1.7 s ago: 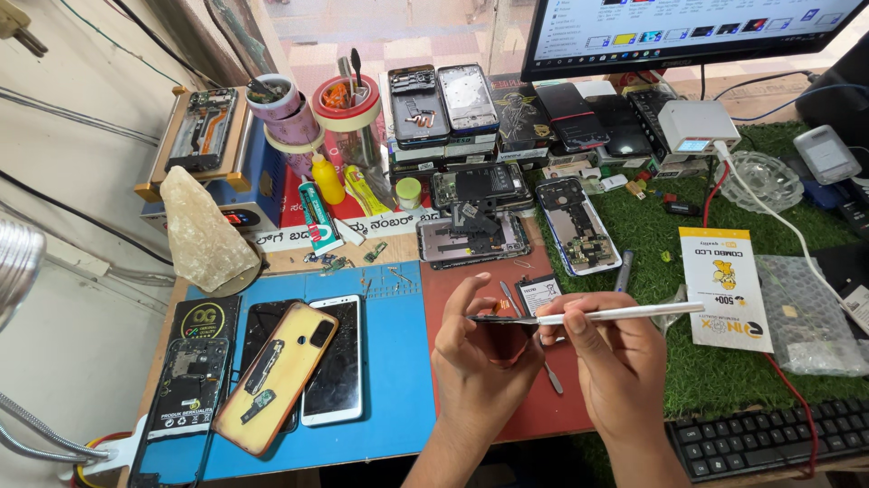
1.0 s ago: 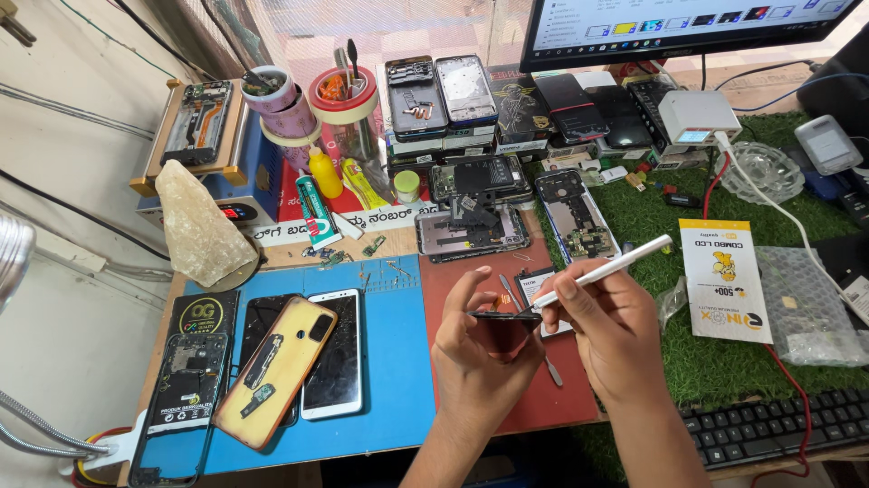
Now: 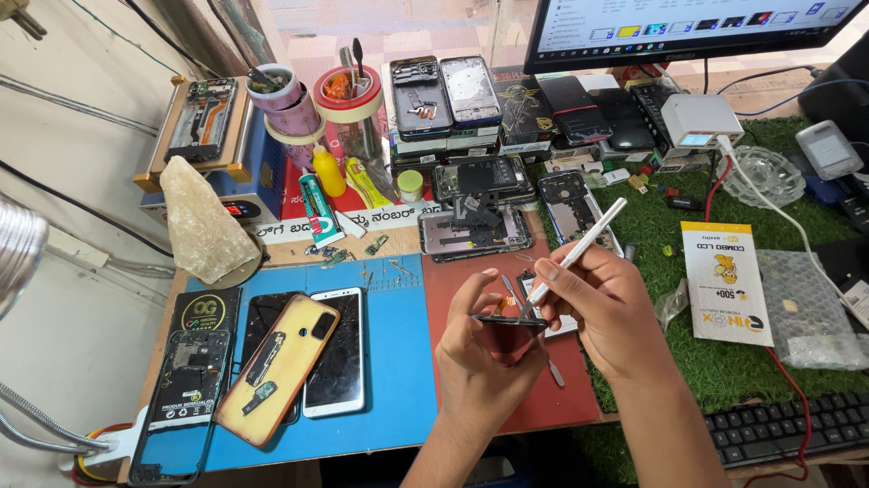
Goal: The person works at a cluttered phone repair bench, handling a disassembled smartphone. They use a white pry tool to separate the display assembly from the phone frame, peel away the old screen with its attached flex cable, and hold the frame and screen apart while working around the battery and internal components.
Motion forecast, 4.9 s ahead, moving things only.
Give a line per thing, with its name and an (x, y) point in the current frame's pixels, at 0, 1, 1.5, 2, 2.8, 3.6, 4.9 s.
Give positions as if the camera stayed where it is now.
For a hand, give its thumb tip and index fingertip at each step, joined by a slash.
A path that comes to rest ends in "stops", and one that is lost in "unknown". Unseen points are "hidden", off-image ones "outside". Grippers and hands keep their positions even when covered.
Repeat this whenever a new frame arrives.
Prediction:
silver-white craft knife pry tool: (573, 256) (562, 252) (598, 243) (539, 336) (650, 385) (648, 346) (647, 355)
black and silver phone frame: (511, 332) (511, 333) (505, 325) (496, 314) (509, 320) (509, 323) (519, 322)
phone screen with orange flex cable: (509, 340) (509, 341) (504, 335) (496, 325) (505, 332) (505, 337) (517, 326)
left hand: (542, 335)/(480, 315) (543, 336)/(480, 317) (537, 327)/(473, 303) (541, 318)/(469, 300) (536, 339)/(476, 296) (546, 356)/(476, 302) (548, 334)/(496, 317)
right hand: (550, 267)/(544, 270) (542, 265)/(539, 273) (580, 255)/(562, 257) (519, 318)/(524, 301) (603, 363)/(601, 344) (602, 349)/(596, 340) (607, 358)/(599, 343)

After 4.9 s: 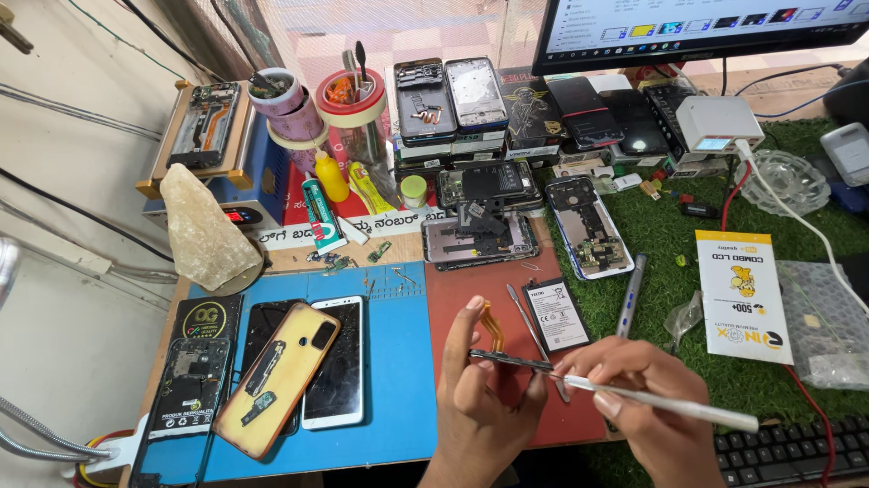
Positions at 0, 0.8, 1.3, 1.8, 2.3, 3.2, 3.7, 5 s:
silver-white craft knife pry tool: (649, 399) (634, 421) (630, 446) (628, 412) (613, 424) (622, 431) (602, 430) (616, 406)
black and silver phone frame: (512, 359) (504, 361) (510, 368) (505, 376) (504, 371) (504, 379) (497, 378) (502, 373)
phone screen with orange flex cable: (511, 363) (503, 365) (509, 372) (504, 379) (502, 374) (502, 382) (496, 381) (501, 376)
left hand: (544, 370)/(486, 356) (532, 376)/(482, 352) (534, 382)/(486, 370) (530, 387)/(475, 372) (531, 384)/(477, 366) (528, 390)/(474, 369) (526, 387)/(469, 370) (529, 387)/(472, 359)
right hand: (606, 398)/(598, 382) (581, 410)/(577, 386) (575, 427)/(583, 410) (583, 420)/(574, 398) (562, 419)/(559, 401) (565, 422)/(566, 408) (547, 428)/(548, 407) (560, 393)/(554, 367)

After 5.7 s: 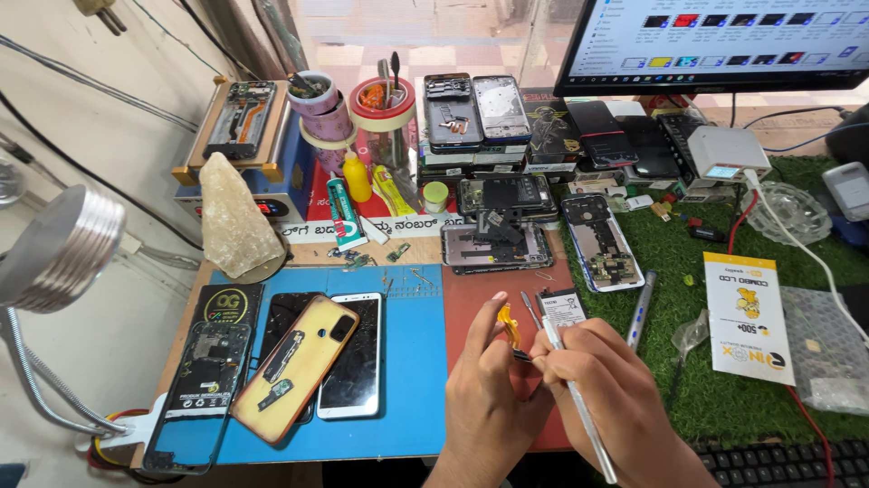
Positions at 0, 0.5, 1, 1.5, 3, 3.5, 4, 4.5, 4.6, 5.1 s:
silver-white craft knife pry tool: (573, 389) (663, 389) (666, 380) (614, 353) (616, 353) (629, 346) (615, 344) (618, 343) (621, 344) (646, 413)
black and silver phone frame: (521, 357) (533, 350) (531, 343) (546, 364) (538, 367) (534, 373) (541, 381) (541, 378) (541, 378) (524, 367)
phone screen with orange flex cable: (520, 361) (530, 357) (528, 355) (543, 368) (535, 371) (531, 377) (539, 385) (538, 382) (538, 382) (521, 372)
left hand: (554, 373)/(507, 341) (553, 371)/(506, 331) (552, 366)/(507, 316) (561, 385)/(523, 336) (557, 388)/(517, 343) (552, 391)/(511, 354) (559, 396)/(516, 364) (557, 394)/(518, 359) (555, 396)/(519, 357) (546, 385)/(500, 343)
right hand: (538, 364)/(553, 360) (628, 376)/(632, 360) (647, 372)/(640, 356) (605, 355)/(585, 341) (613, 347)/(585, 333) (640, 329)/(606, 330) (606, 344)/(589, 323) (622, 339)/(593, 324) (625, 337)/(597, 325) (632, 416)/(629, 397)

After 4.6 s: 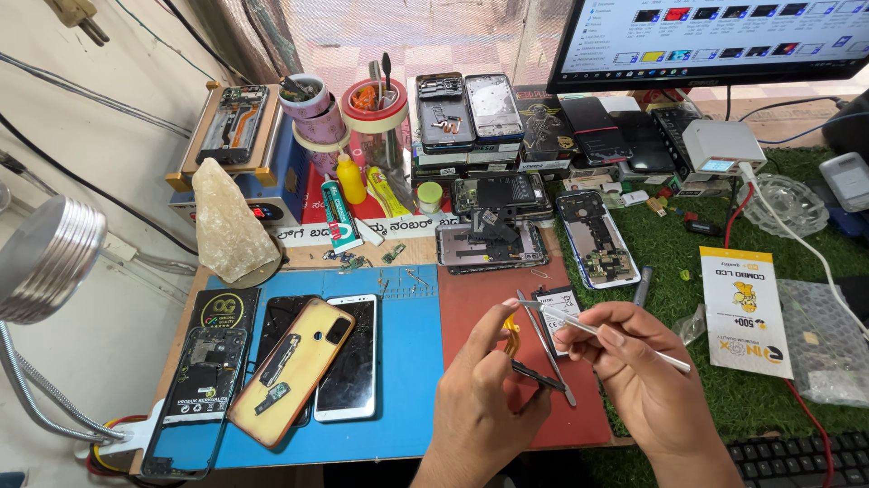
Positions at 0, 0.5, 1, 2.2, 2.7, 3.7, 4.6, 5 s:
silver-white craft knife pry tool: (611, 338) (637, 406) (651, 403) (638, 384) (620, 378) (593, 397) (612, 386) (544, 361)
black and silver phone frame: (531, 373) (513, 362) (511, 361) (519, 346) (519, 351) (523, 344) (496, 333) (474, 339)
phone screen with orange flex cable: (528, 377) (511, 367) (508, 367) (515, 355) (509, 362) (518, 357) (490, 352) (468, 339)
left hand: (547, 391)/(508, 352) (537, 380)/(489, 338) (535, 377)/(489, 336) (544, 371)/(492, 327) (538, 362)/(494, 336) (553, 356)/(498, 328) (526, 343)/(478, 305) (485, 332)/(450, 308)
right hand: (616, 331)/(587, 319) (624, 410)/(620, 391) (645, 398)/(629, 381) (612, 363)/(610, 360) (599, 369)/(589, 365) (567, 387)/(560, 375) (609, 383)/(588, 375) (516, 378)/(525, 360)

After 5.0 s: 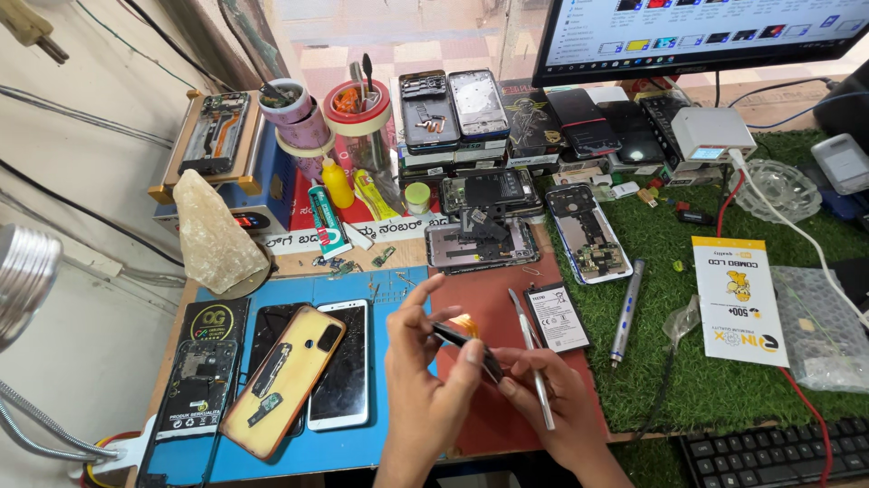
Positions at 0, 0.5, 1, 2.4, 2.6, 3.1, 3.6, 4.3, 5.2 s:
silver-white craft knife pry tool: (535, 363) (514, 348) (531, 351) (540, 358) (559, 361) (586, 402) (600, 331) (583, 348) (582, 332)
black and silver phone frame: (463, 346) (442, 329) (461, 326) (487, 360) (514, 357) (563, 355) (571, 381) (542, 405) (567, 390)
phone screen with orange flex cable: (456, 346) (435, 349) (439, 358) (433, 362) (436, 358) (424, 354) (406, 353) (414, 368) (417, 342)
left hand: (472, 341)/(435, 317) (414, 325)/(393, 301) (412, 323)/(412, 301) (375, 340)/(402, 294) (352, 335)/(391, 290) (325, 336)/(373, 301) (298, 342)/(352, 301) (328, 380)/(383, 321) (340, 279)/(397, 266)
right hand: (507, 382)/(515, 363) (486, 357)/(496, 339) (494, 371)/(513, 344) (478, 417)/(524, 352) (492, 411)/(543, 349) (522, 400)/(562, 326) (524, 411)/(567, 328) (494, 427)/(522, 356) (524, 436)/(541, 349)

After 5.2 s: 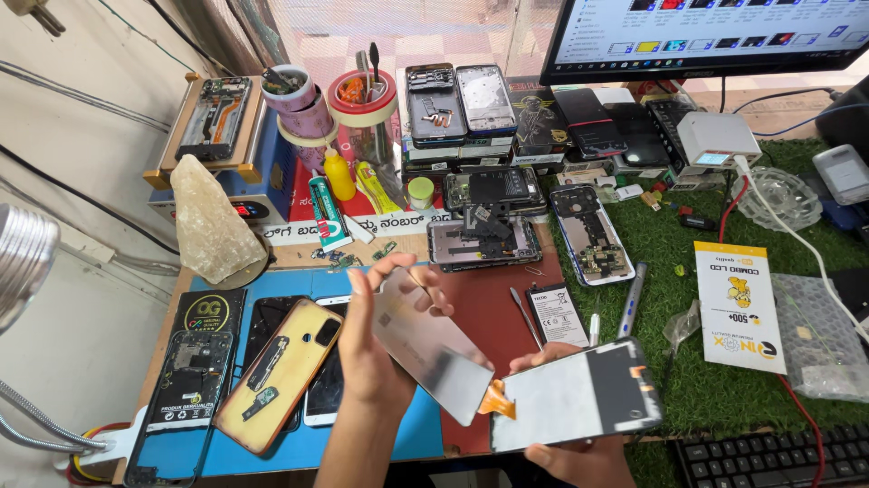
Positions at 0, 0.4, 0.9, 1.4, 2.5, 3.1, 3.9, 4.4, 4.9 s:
silver-white craft knife pry tool: (593, 339) (611, 322) (577, 330) (541, 355) (552, 394) (558, 369) (607, 358) (588, 358) (595, 397)
black and silver phone frame: (576, 397) (594, 376) (520, 325) (473, 340) (450, 346) (459, 333) (580, 280) (493, 298) (554, 317)
phone screen with orange flex cable: (428, 346) (432, 344) (457, 350) (433, 354) (419, 360) (425, 342) (448, 336) (470, 358) (436, 350)
left hand: (350, 278)/(408, 266) (337, 289)/(391, 271) (398, 340)/(449, 284) (465, 373)/(483, 319) (408, 339)/(468, 314) (456, 340)/(472, 301) (437, 312)/(470, 298) (493, 367)/(521, 347) (513, 398)/(479, 322)
right hand: (532, 443)/(549, 355) (551, 419)/(573, 339) (505, 381)/(543, 310) (503, 405)/(520, 325) (510, 407)/(535, 389) (494, 404)/(528, 348) (562, 359)/(589, 336) (512, 373)/(570, 348) (555, 406)/(582, 367)

